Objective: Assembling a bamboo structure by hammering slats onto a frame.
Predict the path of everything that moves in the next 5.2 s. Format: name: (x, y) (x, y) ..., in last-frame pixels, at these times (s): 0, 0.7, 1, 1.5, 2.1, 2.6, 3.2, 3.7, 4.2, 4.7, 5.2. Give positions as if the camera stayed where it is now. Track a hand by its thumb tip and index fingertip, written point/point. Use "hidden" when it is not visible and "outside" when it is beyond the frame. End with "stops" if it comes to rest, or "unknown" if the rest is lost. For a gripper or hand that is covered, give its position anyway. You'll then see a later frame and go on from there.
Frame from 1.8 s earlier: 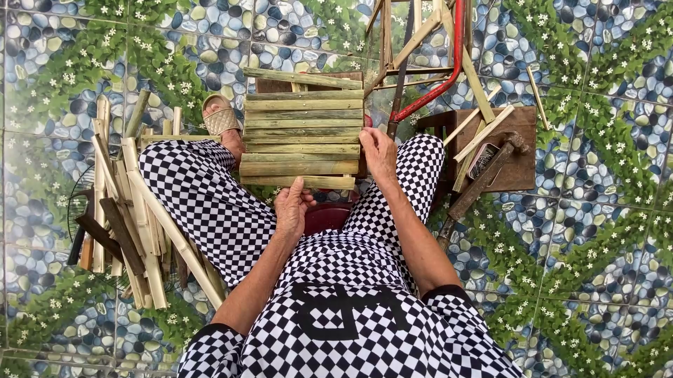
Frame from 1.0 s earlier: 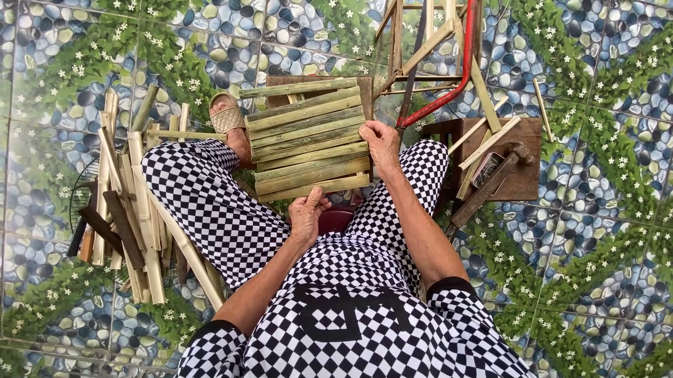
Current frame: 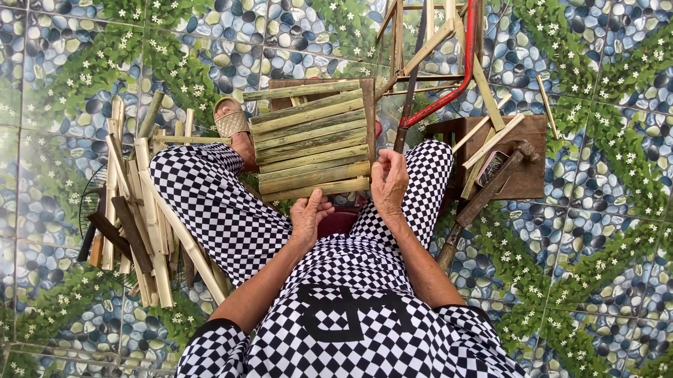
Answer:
claw hammer with wooden handle: (496, 183) (496, 183) (496, 183) (496, 183) (500, 179) (506, 179) (460, 175) (387, 191) (384, 189) (390, 198) (396, 198)
left hand: (318, 189)/(321, 197) (348, 150)/(348, 151) (345, 152)/(348, 129) (353, 137)/(341, 109) (352, 135)/(347, 107) (353, 134)/(340, 103) (347, 130)/(339, 102) (345, 125)/(329, 96) (343, 124)/(330, 96) (342, 123)/(335, 94) (343, 124)/(336, 94)
right hand: (378, 164)/(380, 153) (362, 148)/(368, 141) (361, 149)/(364, 141) (360, 148)/(363, 141) (476, 192)/(497, 194) (482, 200)/(497, 204) (437, 206)/(433, 210) (388, 229)/(390, 229) (389, 225)/(393, 224) (401, 225)/(407, 220) (416, 213)/(422, 208)

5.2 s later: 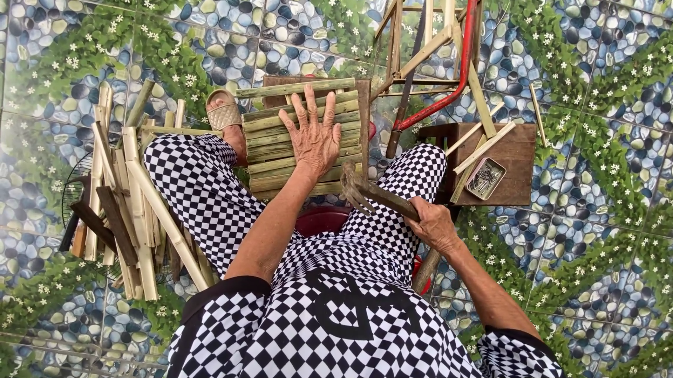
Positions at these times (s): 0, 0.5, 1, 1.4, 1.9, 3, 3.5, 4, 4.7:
claw hammer with wooden handle: (387, 200) (385, 193) (383, 197) (387, 187) (391, 186) (384, 196) (404, 182) (406, 179) (373, 193)
left hand: (338, 122)/(332, 92) (338, 124)/(332, 94) (339, 127)/(334, 96) (339, 127)/(334, 95) (339, 126)/(335, 95) (340, 127)/(337, 97) (343, 133)/(343, 100) (342, 132)/(337, 99) (339, 129)/(332, 96)
right hand: (406, 215)/(412, 210) (410, 201)/(415, 192) (409, 202)/(413, 195) (409, 200)/(416, 195) (415, 198)/(422, 193) (406, 200)/(413, 193) (405, 213)/(409, 221) (410, 212)/(412, 222) (375, 225)/(386, 225)

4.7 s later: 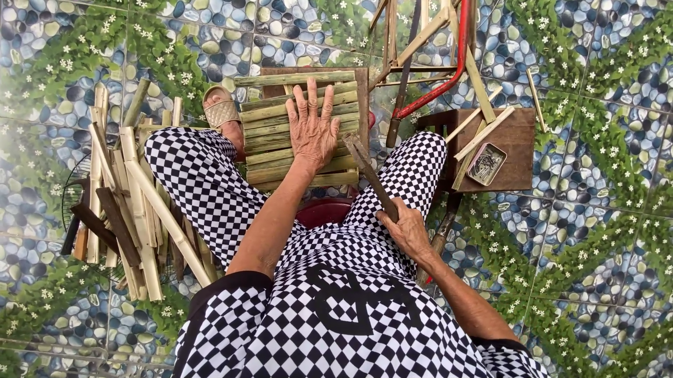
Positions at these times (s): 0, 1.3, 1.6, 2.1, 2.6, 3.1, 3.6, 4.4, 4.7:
claw hammer with wooden handle: (374, 182) (374, 183) (396, 190) (380, 210) (385, 192) (391, 171) (384, 101) (373, 91) (375, 90)
left hand: (338, 118)/(330, 86) (339, 116)/(335, 86) (339, 116)/(337, 87) (343, 118)/(321, 83) (342, 116)/(323, 84) (343, 118)/(326, 84) (337, 135)/(336, 113) (348, 141)/(341, 143) (349, 140)/(343, 141)
right hand: (377, 215)/(388, 214) (385, 214)/(393, 209) (399, 204)/(409, 198) (416, 204)/(416, 194) (419, 181)/(428, 176) (418, 185)/(426, 181) (362, 147)/(370, 143) (356, 134)/(366, 132) (356, 136)/(365, 133)

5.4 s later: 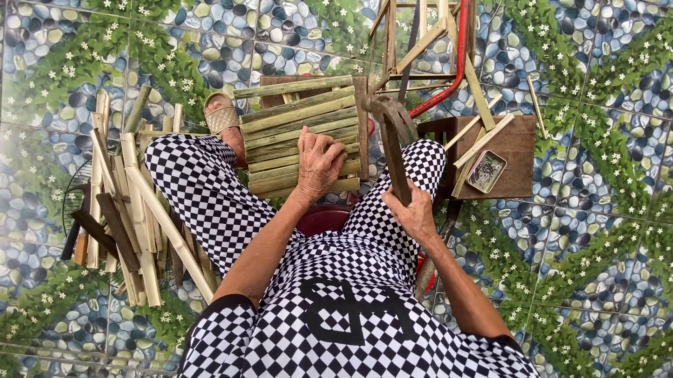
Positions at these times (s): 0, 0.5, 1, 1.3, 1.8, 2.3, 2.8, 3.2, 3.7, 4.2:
claw hammer with wooden handle: (393, 152) (407, 199) (455, 239) (458, 168) (339, 121) (314, 125) (312, 105) (325, 83) (325, 110) (306, 108)
left hand: (347, 152)/(342, 149) (381, 191)/(390, 165) (434, 200)/(429, 199) (354, 174)/(362, 153) (333, 115)/(308, 86) (323, 123)/(314, 89) (333, 124)/(315, 101) (329, 122)/(316, 95) (328, 126)/(316, 99) (329, 130)/(322, 106)
right hand: (383, 194)/(390, 198) (403, 241)/(404, 241) (419, 225)/(431, 190) (427, 167)/(424, 179) (332, 130)/(335, 142) (300, 141)/(307, 136) (290, 106)/(299, 116) (299, 88)/(317, 95) (304, 119)/(321, 125) (289, 131)/(305, 128)

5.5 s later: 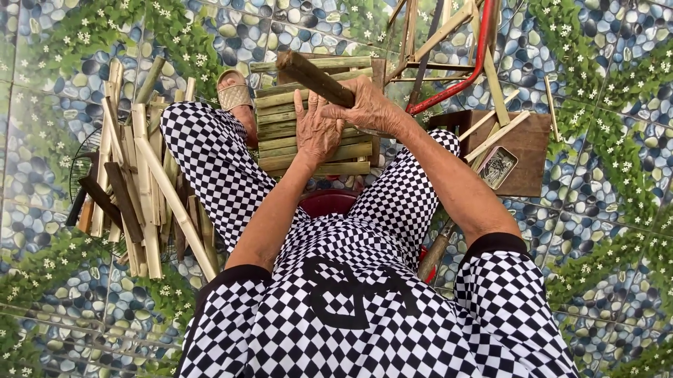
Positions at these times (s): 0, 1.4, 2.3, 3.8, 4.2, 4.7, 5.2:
claw hammer with wooden handle: (336, 94) (322, 85) (323, 91) (412, 83) (387, 74) (378, 68) (377, 67)
left hand: (345, 117)/(340, 99) (350, 139)/(341, 94) (350, 140)/(341, 89) (340, 136)/(345, 85) (342, 104)/(340, 73) (343, 81)/(337, 49) (348, 94)/(340, 59)
right hand: (325, 119)/(328, 106) (302, 99)/(317, 96) (305, 109)/(322, 107) (386, 85)/(389, 92) (372, 77)/(391, 59) (362, 80)/(365, 71) (362, 78)/(367, 69)

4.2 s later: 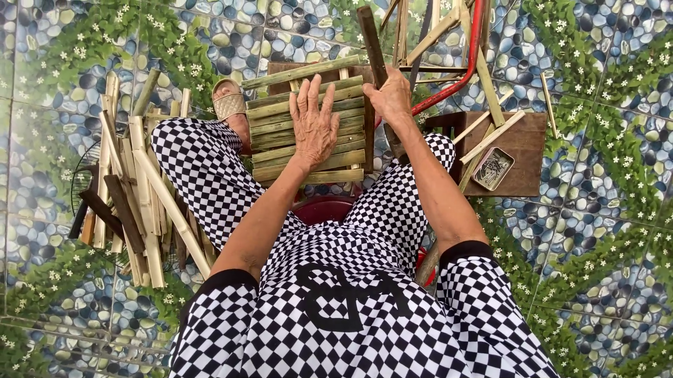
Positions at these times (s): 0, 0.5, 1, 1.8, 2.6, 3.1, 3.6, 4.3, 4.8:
claw hammer with wooden handle: (381, 82) (371, 77) (370, 76) (396, 54) (328, 38) (330, 12) (398, 36) (456, 130) (411, 202)
left hand: (337, 113)/(333, 84) (337, 91)/(329, 59) (342, 103)/(332, 69) (343, 103)/(333, 70) (340, 103)/(333, 72) (342, 104)/(329, 72) (343, 107)/(331, 71) (385, 143)/(391, 136) (378, 171)/(380, 162)
right hand: (366, 85)/(384, 66) (356, 89)/(359, 79) (356, 87)/(361, 77) (368, 50)/(371, 51) (307, 49)/(325, 44) (303, 14)/(317, 12) (370, 34)/(374, 45) (449, 103)/(433, 115) (400, 215)/(397, 183)

